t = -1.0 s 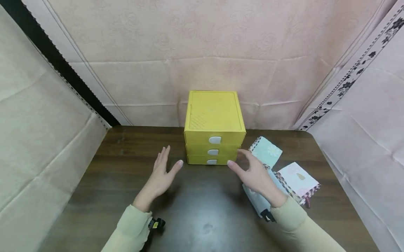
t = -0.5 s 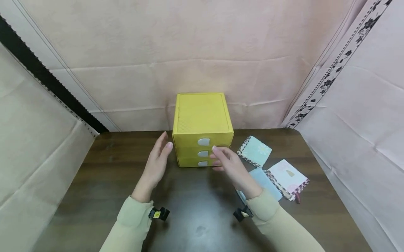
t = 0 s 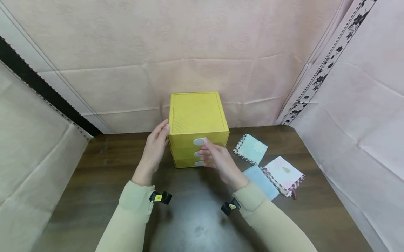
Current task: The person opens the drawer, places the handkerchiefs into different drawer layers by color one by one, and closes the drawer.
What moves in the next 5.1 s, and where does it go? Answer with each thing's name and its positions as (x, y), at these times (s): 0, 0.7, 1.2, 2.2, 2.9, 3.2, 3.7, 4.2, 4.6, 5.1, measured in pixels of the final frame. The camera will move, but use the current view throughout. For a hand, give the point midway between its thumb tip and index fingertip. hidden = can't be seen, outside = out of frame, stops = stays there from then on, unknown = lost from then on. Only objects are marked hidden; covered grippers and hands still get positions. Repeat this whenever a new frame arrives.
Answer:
yellow drawer with white handle: (199, 140) (199, 140) (199, 143) (201, 166) stops
right hand: (201, 145) (198, 141) (198, 145) (206, 174) (262, 160) (279, 159) (283, 165) stops

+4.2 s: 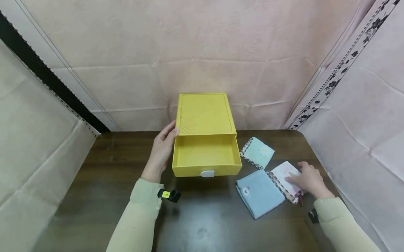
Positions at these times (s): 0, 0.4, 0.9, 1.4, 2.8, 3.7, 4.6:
pale pink handkerchief with checkered trim: (287, 180) (287, 178) (286, 177) (290, 180) (223, 127) (200, 148) (206, 154)
right hand: (292, 171) (291, 172) (290, 172) (292, 170) (228, 120) (203, 142) (213, 147)

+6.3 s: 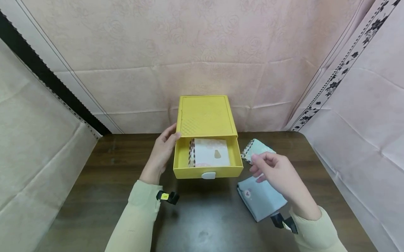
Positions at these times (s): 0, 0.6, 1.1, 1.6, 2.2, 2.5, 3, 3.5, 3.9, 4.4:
yellow drawer with white handle: (208, 170) (208, 170) (208, 170) (208, 167) (207, 158) (207, 146) (206, 143) stops
right hand: (250, 161) (221, 185) (209, 179) (207, 173) (208, 163) (207, 150) (206, 147) (209, 153) (206, 160) (204, 159)

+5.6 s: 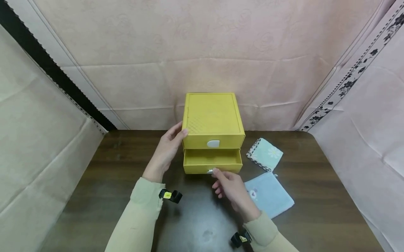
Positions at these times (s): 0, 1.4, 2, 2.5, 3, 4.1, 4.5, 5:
yellow drawer with white handle: (212, 167) (213, 180) stops
right hand: (212, 173) (212, 187) (233, 185) (259, 163) (270, 148) (267, 153) (275, 157) (274, 160)

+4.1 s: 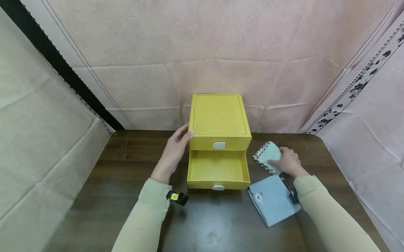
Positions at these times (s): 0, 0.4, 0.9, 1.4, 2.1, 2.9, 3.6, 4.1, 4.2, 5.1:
mint green handkerchief with checkered trim: (268, 157) (275, 161) (276, 163) (275, 161) (288, 157) (256, 163) (214, 161) (210, 163) (210, 162) (213, 167)
right hand: (274, 155) (281, 159) (280, 163) (280, 160) (291, 153) (254, 158) (212, 158) (215, 163) (215, 163) (222, 165)

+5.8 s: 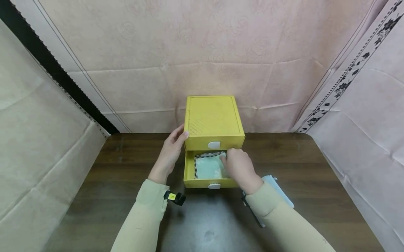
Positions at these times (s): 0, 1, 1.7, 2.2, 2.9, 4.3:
yellow drawer with white handle: (214, 182) (214, 182) (214, 182) (213, 182) (215, 178) (214, 156)
right hand: (222, 161) (247, 166) (227, 192) (213, 187) (214, 183) (212, 158)

